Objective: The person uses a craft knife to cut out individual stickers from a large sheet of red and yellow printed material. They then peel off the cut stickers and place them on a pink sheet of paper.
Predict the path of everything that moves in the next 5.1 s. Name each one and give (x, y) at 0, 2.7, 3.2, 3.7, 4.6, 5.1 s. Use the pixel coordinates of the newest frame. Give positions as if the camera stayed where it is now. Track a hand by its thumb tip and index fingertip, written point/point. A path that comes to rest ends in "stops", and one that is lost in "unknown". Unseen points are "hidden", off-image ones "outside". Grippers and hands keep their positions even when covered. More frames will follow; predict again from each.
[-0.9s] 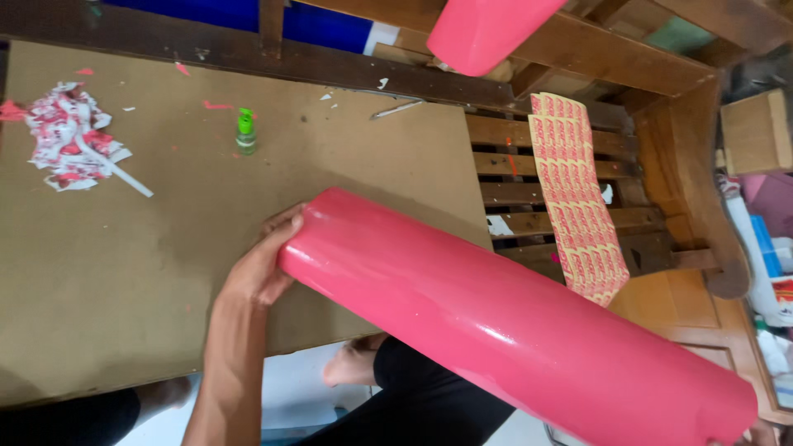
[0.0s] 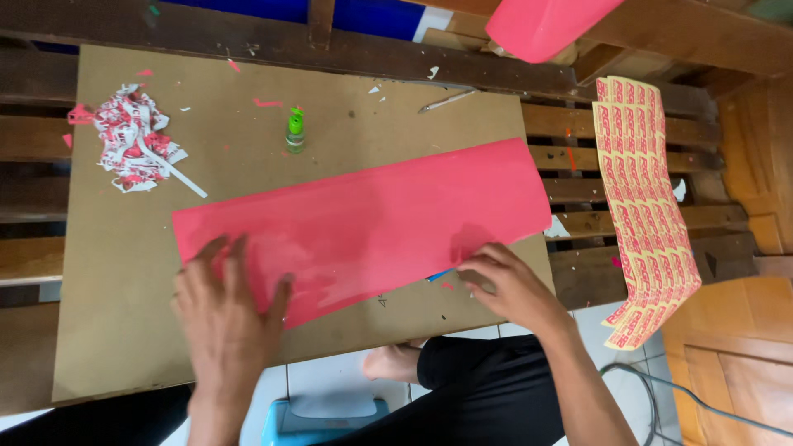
large glossy pink vinyl sheet: (365, 229) (283, 276) (283, 276) (283, 276) (236, 281) (197, 297)
blue craft knife: (444, 274) (485, 222) (485, 222) (485, 222) (533, 185) (505, 167)
left hand: (290, 282)/(246, 244) (151, 215)/(137, 184) unknown
right hand: (470, 290)/(462, 276) (659, 336)/(678, 340) unknown

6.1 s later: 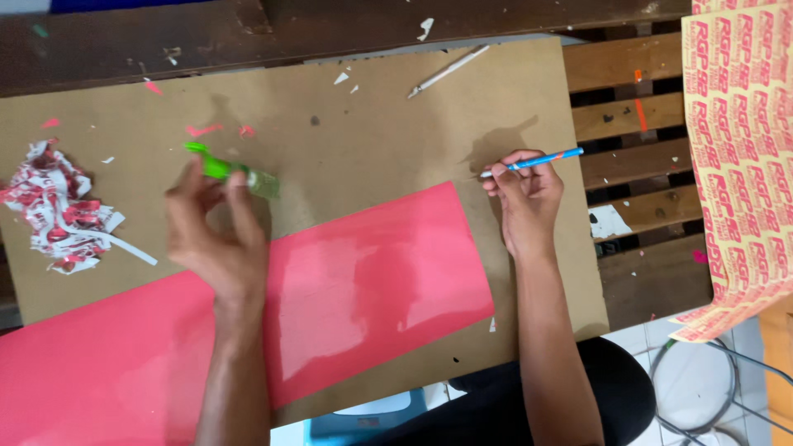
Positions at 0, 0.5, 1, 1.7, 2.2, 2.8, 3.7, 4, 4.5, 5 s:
large glossy pink vinyl sheet: (192, 334) (192, 334) (192, 334) (221, 321) (222, 329) stops
blue craft knife: (528, 164) (531, 166) (539, 163) (484, 202) (488, 252) (489, 253) (483, 254) stops
small clear bottle with green cap: (235, 173) (319, 151) stops
left hand: (225, 185)/(200, 173) (339, 163)/(314, 137) (449, 248)/(434, 206) (444, 264)/(432, 224) (448, 267)/(462, 218) (437, 262)/(418, 211) (449, 289)/(429, 237) (451, 303)/(415, 245) (460, 293)/(441, 225) (465, 279)/(452, 229)
right hand: (497, 175)/(507, 172) (498, 175)/(506, 170) (502, 172)/(509, 171) (462, 192)/(466, 188) (451, 249)/(483, 252) (450, 246)/(484, 253) (445, 243)/(476, 255) (440, 247)/(471, 255) (445, 247)/(471, 253) (439, 261)/(473, 250)

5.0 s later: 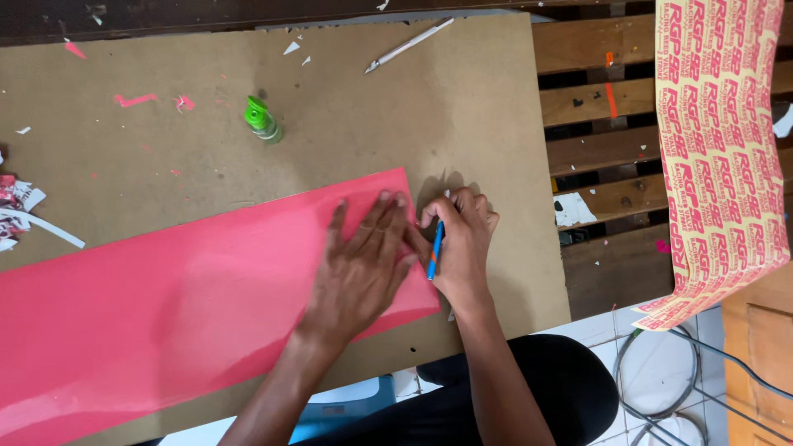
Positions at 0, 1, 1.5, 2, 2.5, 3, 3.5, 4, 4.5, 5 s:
blue craft knife: (439, 234) (436, 235) (499, 216) (462, 183) (482, 167) (467, 162) (485, 155) (459, 128) (453, 129) (447, 133)
left hand: (419, 263)/(406, 210) (424, 253)/(414, 192) (389, 247)/(399, 225) (390, 241)/(387, 200) (391, 239)/(387, 194) (388, 235)/(393, 187) (387, 234)/(393, 186) (389, 227)/(393, 184) (389, 227)/(393, 185) (390, 222)/(396, 192)
right hand: (396, 245)/(431, 234) (408, 244)/(427, 233) (482, 200)/(478, 181) (419, 178)/(435, 171) (439, 175)/(450, 170) (425, 171)/(437, 169) (445, 161)/(456, 155) (420, 148)/(441, 143) (420, 150)/(433, 142) (414, 154)/(428, 145)

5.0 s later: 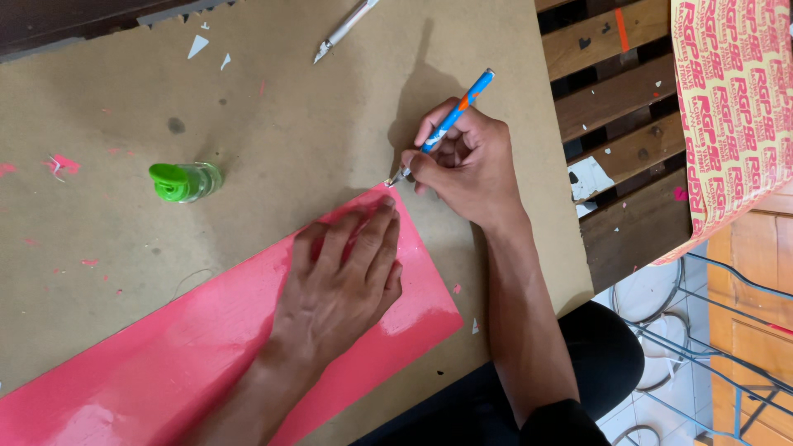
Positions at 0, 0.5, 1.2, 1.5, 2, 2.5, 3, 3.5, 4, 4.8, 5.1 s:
blue craft knife: (444, 128) (443, 129) (466, 116) (470, 115) (497, 148) (491, 207) (489, 204) (487, 203) (508, 196) (454, 223) (452, 215)
right hand: (404, 161)/(423, 149) (399, 165)/(420, 155) (420, 145)/(446, 138) (423, 144)/(448, 138) (448, 170)/(469, 165) (440, 215)/(460, 212) (440, 213)/(459, 207) (437, 209)/(456, 206) (459, 201)/(477, 201) (421, 224)/(444, 215) (411, 208)/(445, 217)

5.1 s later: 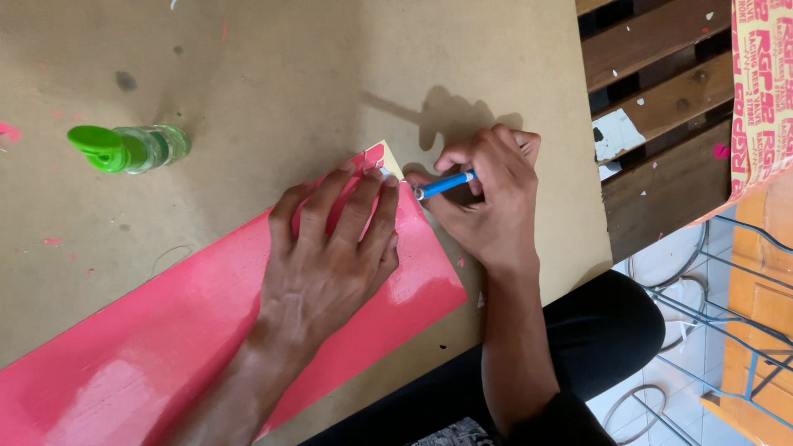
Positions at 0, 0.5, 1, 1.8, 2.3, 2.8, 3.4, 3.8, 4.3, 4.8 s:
blue craft knife: (454, 181) (597, 169) (551, 134) (460, 114) (453, 115) (462, 117) (457, 119) (458, 116) (454, 117) (447, 122)
left hand: (388, 221)/(389, 190) (389, 224)/(386, 197) (388, 231)/(382, 201) (383, 233)/(372, 208) (382, 233)/(371, 209) (380, 233)/(369, 213) stops
right hand: (407, 174)/(445, 183) (592, 166)/(529, 163) (482, 137)/(487, 133) (405, 140)/(427, 137) (410, 146)/(426, 137) (413, 145)/(430, 142) (402, 142)/(424, 142) (406, 142)/(424, 142) (401, 143)/(422, 141) (395, 151)/(415, 146)

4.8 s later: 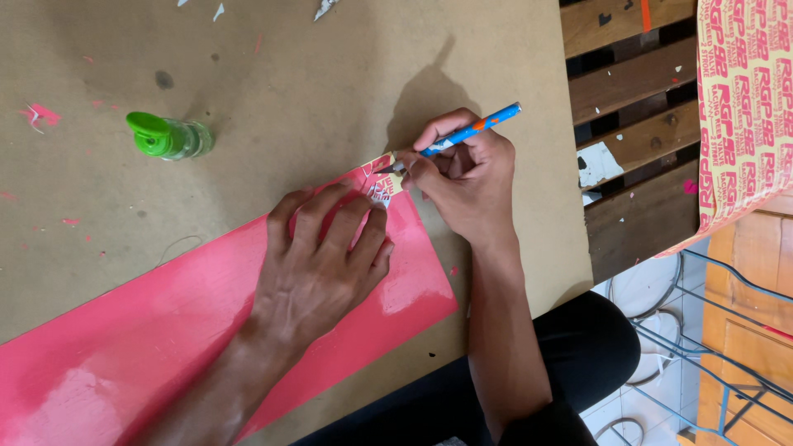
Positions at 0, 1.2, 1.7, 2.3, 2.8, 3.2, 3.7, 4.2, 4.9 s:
blue craft knife: (454, 139) (467, 165) (473, 162) (462, 154) (458, 155) (458, 154) (453, 156) stops
left hand: (387, 235)/(377, 217) (385, 234)/(372, 220) (384, 234)/(367, 225) (379, 231)/(359, 229) (378, 232)/(359, 232) (375, 230)/(358, 233) (373, 228)/(358, 232) (375, 230)/(357, 233) (373, 229)/(352, 234)
right hand: (404, 162)/(423, 157) (419, 183)/(435, 186) (423, 179)/(441, 180) (411, 178)/(429, 176) (417, 190)/(429, 177) (418, 186)/(430, 176) (416, 195)/(426, 179) (412, 195)/(423, 181) (404, 184)/(421, 183)

